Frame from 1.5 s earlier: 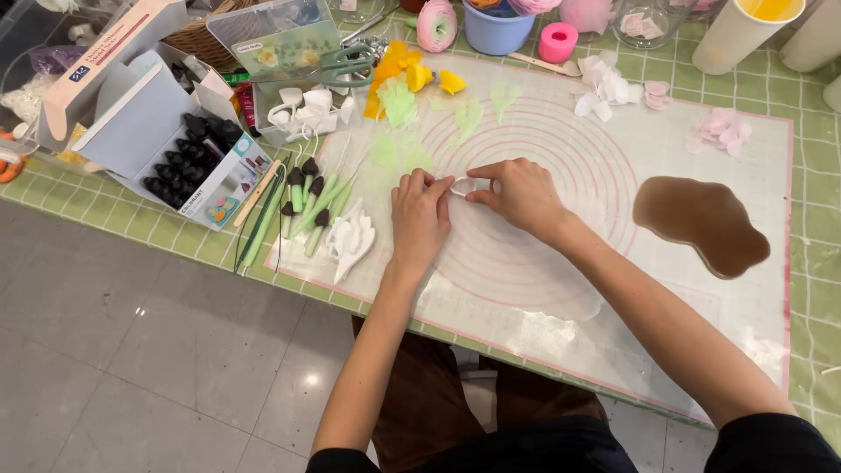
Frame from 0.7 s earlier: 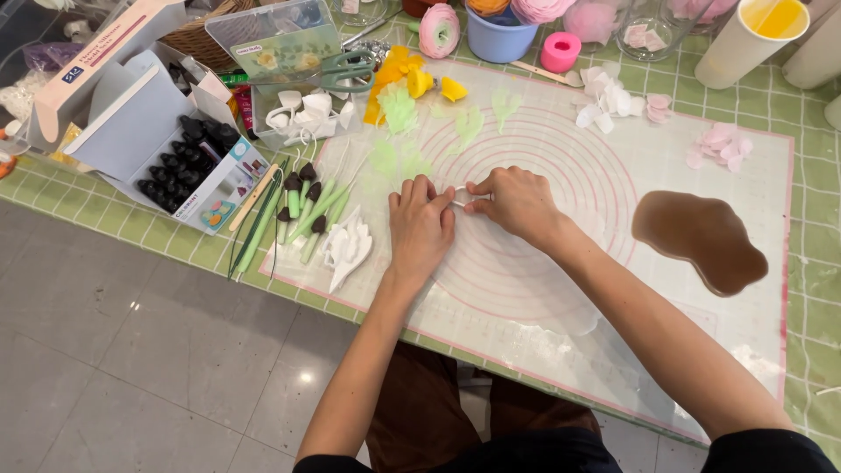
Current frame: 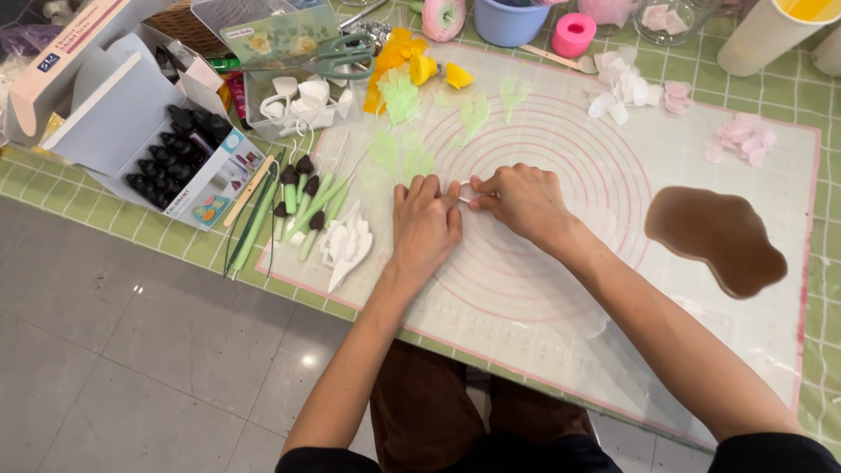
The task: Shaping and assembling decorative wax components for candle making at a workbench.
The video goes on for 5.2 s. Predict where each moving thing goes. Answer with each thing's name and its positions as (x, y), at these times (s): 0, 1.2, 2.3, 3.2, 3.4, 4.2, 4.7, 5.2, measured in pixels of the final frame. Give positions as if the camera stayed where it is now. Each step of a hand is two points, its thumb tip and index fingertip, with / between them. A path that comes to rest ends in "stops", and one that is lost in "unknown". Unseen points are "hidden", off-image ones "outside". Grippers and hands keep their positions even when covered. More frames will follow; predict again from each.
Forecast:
white teardrop petal cutter: (467, 194) (459, 190) (450, 177) (574, 312) (576, 313) (573, 311) (574, 308) (579, 317)
white petal veiner mold half: hidden (581, 304) (561, 291) (643, 319) hidden hidden hidden hidden
left hand: (453, 210)/(458, 187) (472, 205)/(455, 185) (456, 182)/(448, 183) (581, 339)/(576, 301) (580, 341)/(575, 302) (579, 340)/(572, 299) (582, 330)/(574, 298) (568, 331)/(583, 298)
right hand: (471, 206)/(478, 195) (564, 260)/(533, 263) (558, 261)/(529, 250) (603, 326)/(596, 295) (592, 338)/(588, 305) (589, 329)/(591, 315) (587, 321)/(592, 312) (586, 349)/(587, 294)

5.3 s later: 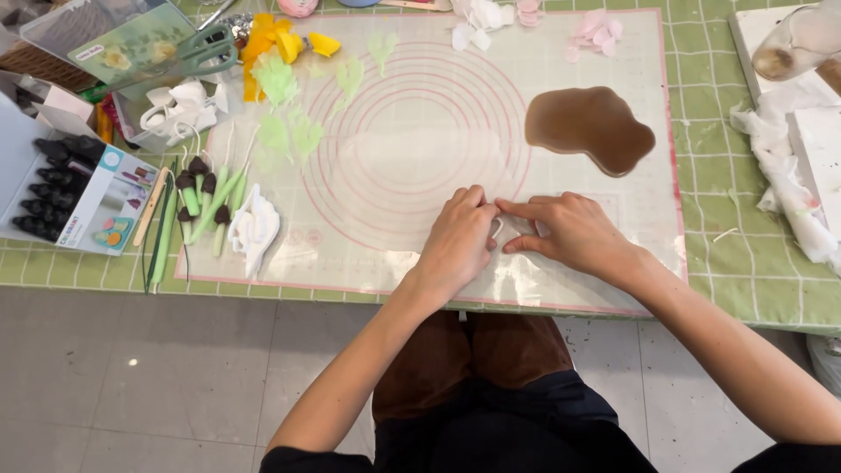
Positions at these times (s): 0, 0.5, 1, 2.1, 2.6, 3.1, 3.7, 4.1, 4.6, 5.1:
white petal veiner mold half: hidden hidden hidden (522, 223) (516, 225) (517, 224) (517, 230) (514, 235) (520, 240) (523, 245)
right hand: (506, 255)/(499, 206) (507, 255)/(503, 214) (509, 258)/(502, 209) (492, 254)/(503, 232) (493, 255)/(510, 241) (496, 254)/(513, 245) (490, 254)/(501, 241) (490, 253)/(497, 235) (488, 252)/(500, 247) (492, 251)/(497, 240)

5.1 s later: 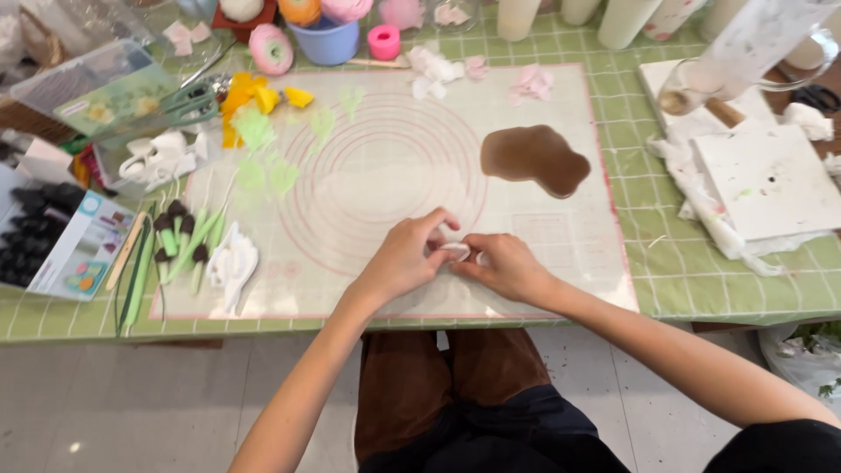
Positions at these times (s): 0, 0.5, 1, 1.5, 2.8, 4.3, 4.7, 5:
white teardrop petal cutter: (453, 250) (426, 200) (460, 217) (487, 195) (507, 245) stops
white petal veiner mold half: (482, 259) (487, 243) hidden hidden (580, 213) (488, 229) (554, 202) (514, 201)
thin translucent wax petal: hidden hidden (461, 218) (494, 193) (552, 162) (486, 211) (554, 196) (514, 198)
left hand: (449, 254)/(454, 230) (417, 204)/(420, 188) (459, 219)/(460, 208) (501, 191)/(509, 180) (519, 225)/(512, 214) (493, 210)/(464, 208) (497, 189)/(490, 179) (326, 162)/(325, 160)
right hand: (455, 266)/(459, 258) (451, 257)/(451, 219) (481, 230)/(468, 198) (509, 200)/(498, 168) (572, 171)/(557, 178) (498, 213)/(480, 210) (564, 193)/(547, 180) (530, 188)/(510, 181)

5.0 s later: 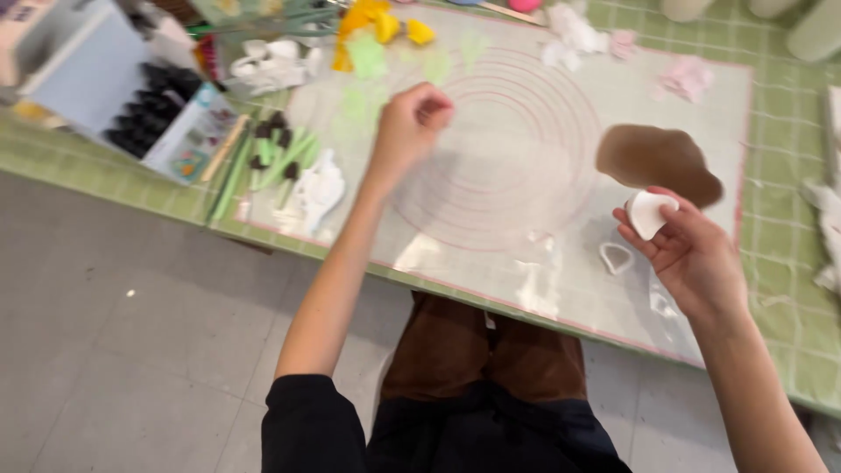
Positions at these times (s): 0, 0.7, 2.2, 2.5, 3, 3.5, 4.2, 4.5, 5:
white petal veiner mold half: (648, 214) (552, 216) (577, 197) (588, 205) (589, 208) (641, 234) (673, 220) (692, 207) outside
white petal veiner mold half: hidden hidden (543, 193) (579, 194) (593, 193) (650, 217) (679, 209) (694, 195) outside
thin translucent wax petal: (649, 210) (553, 212) hidden hidden hidden hidden hidden hidden hidden
left hand: (447, 112)/(447, 109) (285, 49)/(270, 47) (532, 192)/(533, 175) (568, 198)/(564, 193) (577, 205)/(561, 180) (643, 239)/(657, 188) (667, 217)/(674, 203) (698, 205)/(683, 194) outside
right hand: (676, 205)/(651, 189) (567, 206)/(544, 197) (610, 192)/(572, 185) (631, 190)/(582, 178) (596, 207)/(586, 186) (630, 251)/(653, 206) (676, 231)/(668, 207) (715, 210)/(688, 190) outside

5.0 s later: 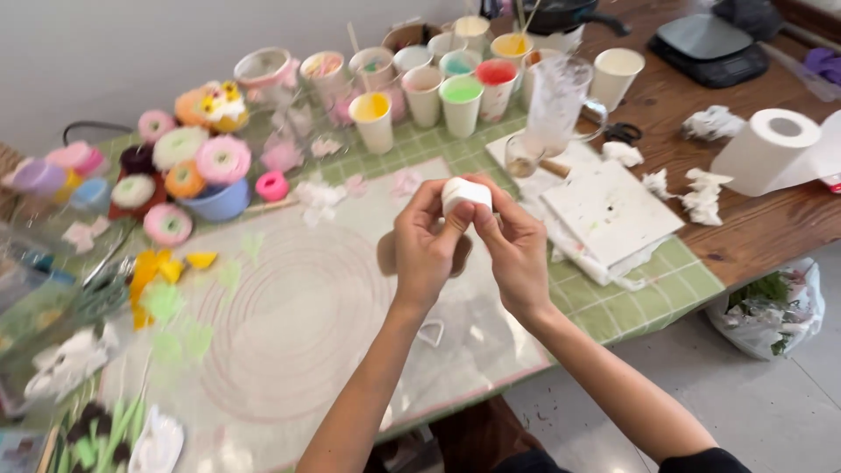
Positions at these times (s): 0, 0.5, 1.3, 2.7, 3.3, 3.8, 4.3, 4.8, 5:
white petal veiner mold half: (467, 201) (463, 102) (467, 120) (355, 232) (351, 258) (355, 231) (348, 233) (347, 241) (356, 239)
white petal veiner mold half: (467, 189) (461, 92) (467, 112) (351, 221) (347, 249) (352, 224) (343, 226) (342, 237) (351, 233)
left hand: (467, 202)/(468, 193) (472, 95)/(469, 94) (475, 123)/(470, 117) (352, 231)/(353, 217) (340, 257)/(345, 250) (343, 230)/(354, 222) (328, 227)/(347, 226) (338, 232)/(353, 238) (348, 234)/(359, 231)
right hand: (478, 210)/(471, 180) (719, 18)/(705, 26) (579, 66)/(580, 66) (362, 233)/(338, 212) (356, 256)/(342, 245) (358, 232)/(346, 217) (354, 241)/(351, 218) (352, 247)/(347, 224) (362, 240)/(356, 221)

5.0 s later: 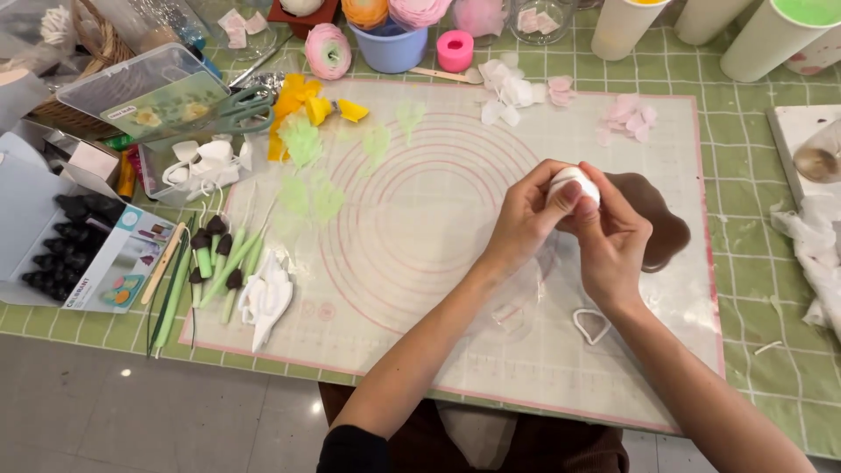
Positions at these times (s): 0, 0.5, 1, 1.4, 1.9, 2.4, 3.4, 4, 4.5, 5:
white petal veiner mold half: (574, 192) (582, 193) (575, 193) (572, 188) (598, 189) (589, 188) (588, 221) (593, 214) (585, 235) (565, 236)
white petal veiner mold half: (572, 181) (579, 183) (573, 184) (572, 179) (584, 189) (532, 160) (581, 188) (585, 193) (576, 219) (560, 225)
thin translucent wax petal: hidden hidden hidden hidden hidden hidden (578, 189) (577, 192) (542, 188) (552, 193)
left hand: (574, 185)/(583, 183) (593, 200)/(590, 185) (578, 189)/(582, 187) (583, 189)/(574, 172) (597, 217)/(591, 168) (506, 152)/(543, 138) (555, 196)/(574, 173) (569, 204)/(586, 169) (535, 176)/(537, 175) (528, 157)/(539, 168)
right hand: (583, 198)/(582, 166) (608, 191)/(587, 170) (583, 204)/(582, 173) (587, 196)/(591, 158) (605, 190)/(594, 157) (633, 173)/(574, 166) (611, 190)/(574, 159) (615, 189)/(578, 182) (585, 195)/(569, 199) (563, 207)/(551, 213)

